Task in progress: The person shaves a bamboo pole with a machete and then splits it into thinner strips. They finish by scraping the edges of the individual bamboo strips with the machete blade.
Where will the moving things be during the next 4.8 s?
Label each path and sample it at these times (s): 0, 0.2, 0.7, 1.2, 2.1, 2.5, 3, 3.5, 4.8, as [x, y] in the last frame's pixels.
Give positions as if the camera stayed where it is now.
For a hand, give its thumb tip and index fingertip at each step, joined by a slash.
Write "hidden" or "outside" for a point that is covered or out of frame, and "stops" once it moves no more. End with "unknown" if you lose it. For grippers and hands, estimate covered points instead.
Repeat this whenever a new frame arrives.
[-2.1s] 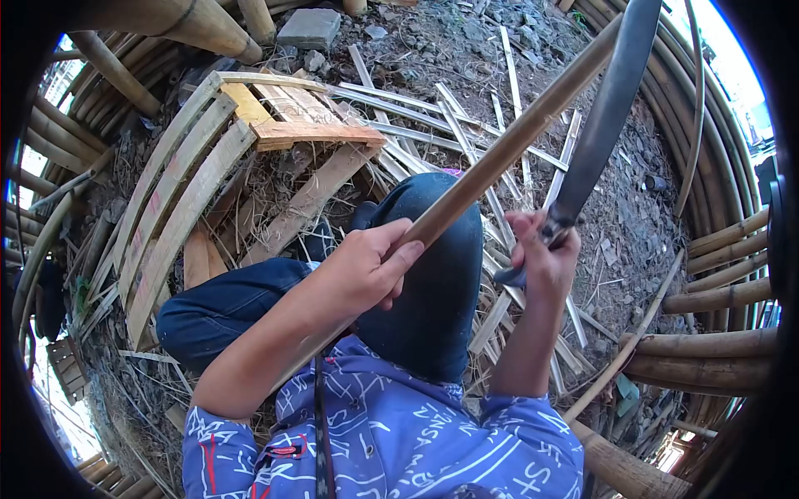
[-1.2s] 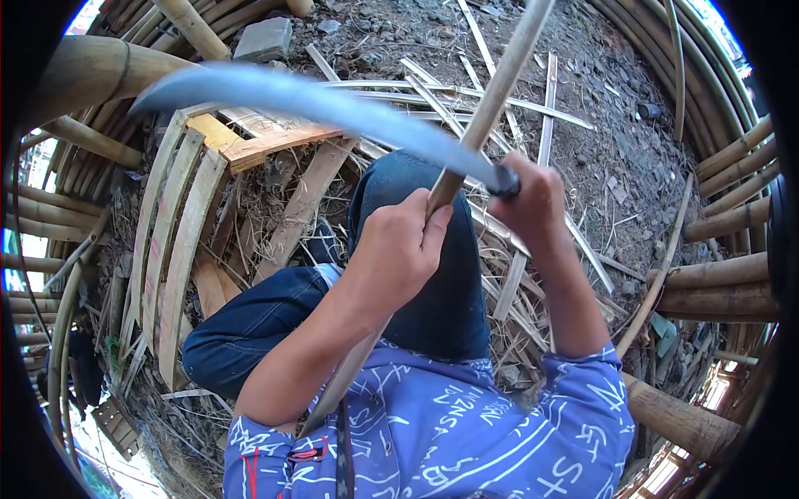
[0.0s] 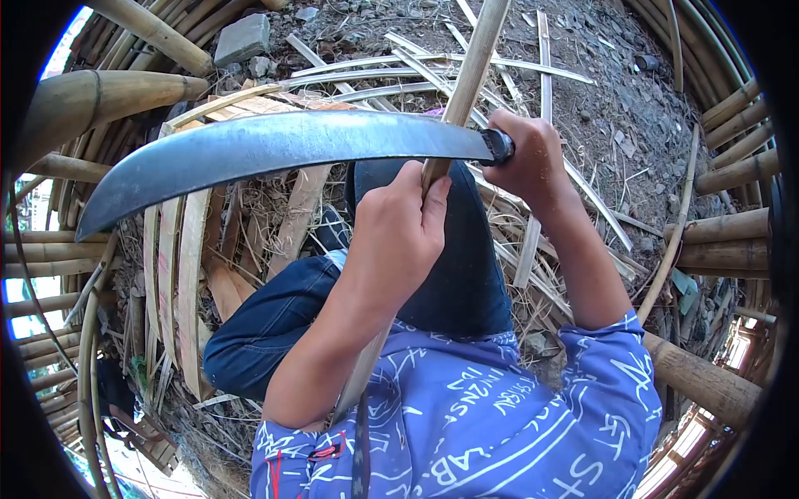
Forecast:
machete with curved steel blade: [325, 137] [338, 128] [372, 88] [428, 75] [544, 96] [628, 133] [353, 61] [379, 110] [540, 137]
long bamboo strip: [436, 172] [436, 169] [435, 165] [439, 173] [427, 180] [366, 177] [413, 166] [411, 224] [408, 234]
left hand: [444, 178]/[427, 194] [443, 175]/[429, 195] [441, 175]/[426, 198] [442, 182]/[425, 202] [426, 198]/[409, 210] [365, 191]/[354, 209] [415, 188]/[393, 204] [403, 252]/[388, 267] [400, 259]/[396, 277]
right hand: [487, 151]/[493, 133] [497, 147]/[504, 130] [516, 136]/[524, 121] [539, 129]/[542, 113] [587, 153]/[588, 149] [596, 191]/[598, 196] [516, 89]/[524, 91] [516, 100]/[530, 86] [511, 171]/[515, 179]

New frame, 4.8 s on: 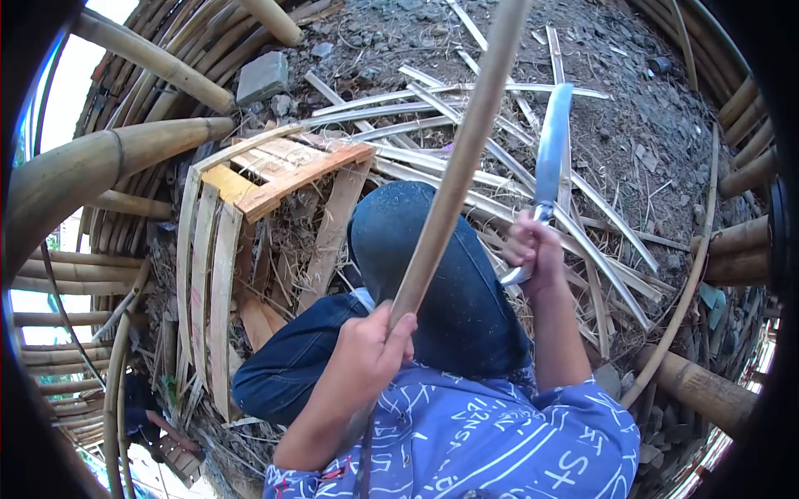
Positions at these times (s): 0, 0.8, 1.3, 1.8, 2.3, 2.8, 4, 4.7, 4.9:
machete with curved steel blade: [549, 175] [549, 169] [550, 167] [559, 161] [601, 132] [359, 139] [504, 68] [409, 85] [461, 63]
long bamboo strip: [415, 287] [426, 317] [425, 317] [433, 300] [424, 294] [420, 278] [413, 298] [402, 304] [399, 311]
left hand: [406, 311]/[405, 327] outside outside [403, 337]/[377, 320] [406, 336]/[414, 349] [405, 325]/[413, 340] [396, 339]/[398, 350] [390, 347]/[389, 356] [388, 350]/[389, 358]
right hand: [521, 213]/[526, 220] [521, 178]/[500, 175] [523, 179]/[504, 173] [514, 183]/[511, 181] [514, 205]/[535, 209] [504, 214]/[512, 199] [546, 182]/[546, 181] [537, 159]/[533, 155] [550, 149]/[548, 148]

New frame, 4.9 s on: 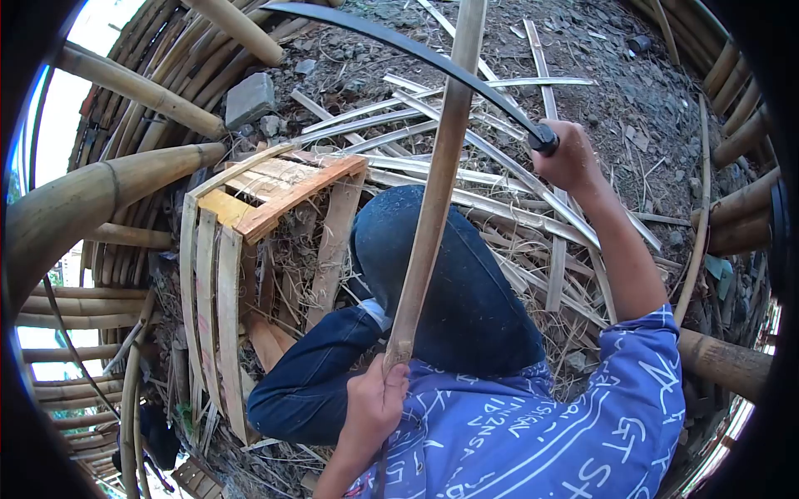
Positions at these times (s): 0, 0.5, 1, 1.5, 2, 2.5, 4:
machete with curved steel blade: [443, 65] [563, 91] [340, 218] [366, 157] [544, 88] [356, 139] [321, 202]
long bamboo strip: [407, 318] [411, 318] [406, 306] [394, 325] [394, 304] [402, 260] [398, 268]
left hand: [399, 359]/[401, 367] [397, 351]/[401, 355] [401, 333]/[401, 330] [390, 349]/[391, 358] [389, 339]/[398, 346] [407, 281]/[412, 293] [407, 283]/[408, 295]
right hand: [540, 140]/[538, 139] [556, 168]/[560, 178] [497, 237]/[497, 218] [521, 168]/[527, 165] [525, 191]/[543, 184] [490, 237]/[501, 233] [471, 185]/[479, 169]

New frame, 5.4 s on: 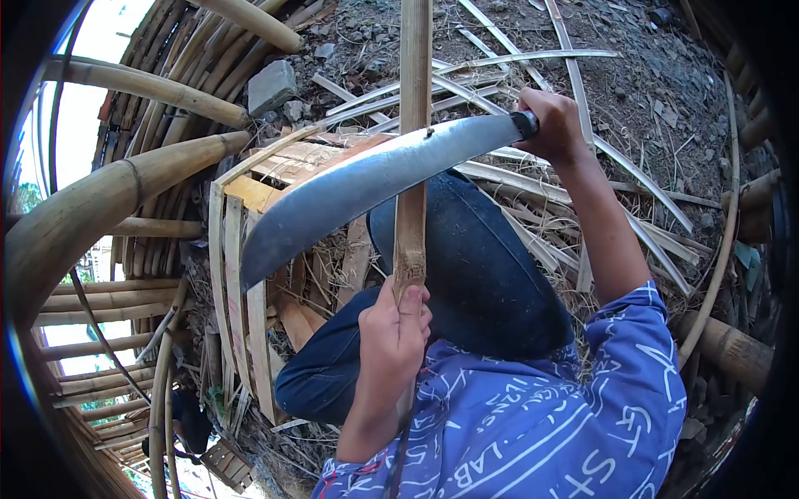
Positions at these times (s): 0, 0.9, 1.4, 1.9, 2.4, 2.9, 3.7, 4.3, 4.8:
machete with curved steel blade: [393, 168] [440, 154] [474, 127] [357, 183] [378, 169] [492, 58] [526, 70] [397, 180] [428, 164]
long bamboo strip: [409, 256] [382, 295] [345, 321] [378, 252] [433, 283] [383, 326] [327, 338] [376, 321] [367, 340]
left hand: [413, 278]/[422, 290] [386, 317]/[399, 332] [347, 344]/[362, 356] [382, 275]/[398, 290] [437, 303]/[441, 316] [378, 362]/[391, 371] [330, 374]/[341, 384] [367, 355]/[374, 362] [358, 373]/[361, 376]
right hand: [510, 122]/[522, 106] [536, 106]/[551, 108] [568, 90]/[577, 92] [548, 143]/[564, 139] [513, 108]/[531, 97] [591, 66]/[598, 64] [625, 109]/[631, 112] [551, 143]/[568, 139] [564, 116]/[578, 113]

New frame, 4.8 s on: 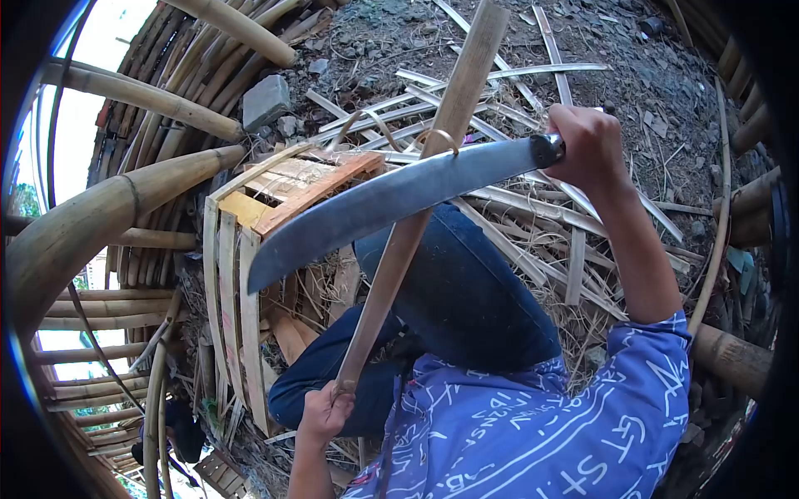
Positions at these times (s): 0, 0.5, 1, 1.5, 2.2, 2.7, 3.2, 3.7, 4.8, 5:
machete with curved steel blade: [412, 187] [639, 59] [366, 174] [473, 59] [477, 32] [628, 37] [587, 48] outside [324, 30] [353, 33]
long bamboo strip: [356, 356] [316, 373] [340, 361] [353, 373] [341, 367] [267, 357] [250, 323] [224, 305] [244, 250] [257, 242]
left hand: [346, 388]/[350, 391] [318, 409]/[325, 420] [334, 395]/[339, 404] [353, 415]/[357, 420] [339, 402]/[344, 409] [277, 396]/[285, 402] [239, 373]/[240, 376] [231, 321]/[210, 319] [237, 269]/[253, 295] [246, 286]/[251, 290]
right hand: [548, 137]/[561, 133] [658, 109]/[664, 114] [526, 164]/[536, 161] [563, 122]/[568, 120] [460, 121]/[462, 103] [580, 96]/[583, 98] [556, 117]/[557, 112] [441, 92]/[455, 85] [297, 135]/[309, 129] [319, 122]/[329, 120]

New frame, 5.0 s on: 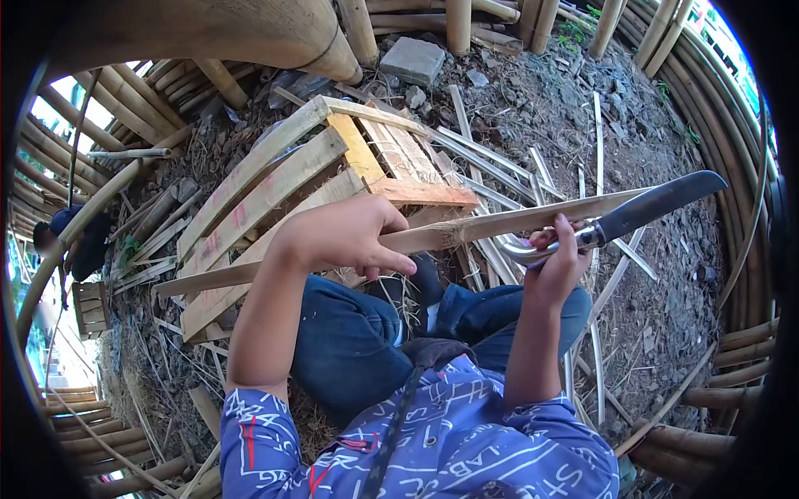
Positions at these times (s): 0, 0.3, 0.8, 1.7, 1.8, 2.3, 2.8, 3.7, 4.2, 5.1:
machete with curved steel blade: [637, 212] [642, 230] [597, 173] [492, 154] [533, 151] [449, 194] [548, 204] [555, 216] [406, 249] [506, 218]
long bamboo strip: [443, 233] [446, 244] [421, 236] [417, 231] [421, 230] [457, 268] [461, 279] [361, 335] stops
left hand: [415, 266]/[393, 261] [400, 267]/[385, 257] [398, 247]/[386, 245] [371, 264]/[366, 262] [369, 266]/[366, 261] [415, 294]/[412, 290] [410, 308]/[410, 303] [324, 375]/[327, 363] [335, 369]/[335, 363] [333, 372]/[331, 371]
right hand: [563, 212]/[567, 217] [578, 221]/[584, 224] [504, 261]/[512, 266] [531, 249]/[536, 245] [552, 248]/[554, 246] [502, 293]/[514, 285] [535, 295]/[539, 300] [543, 291]/[546, 292] [491, 301]/[497, 291] [498, 309]/[500, 312]

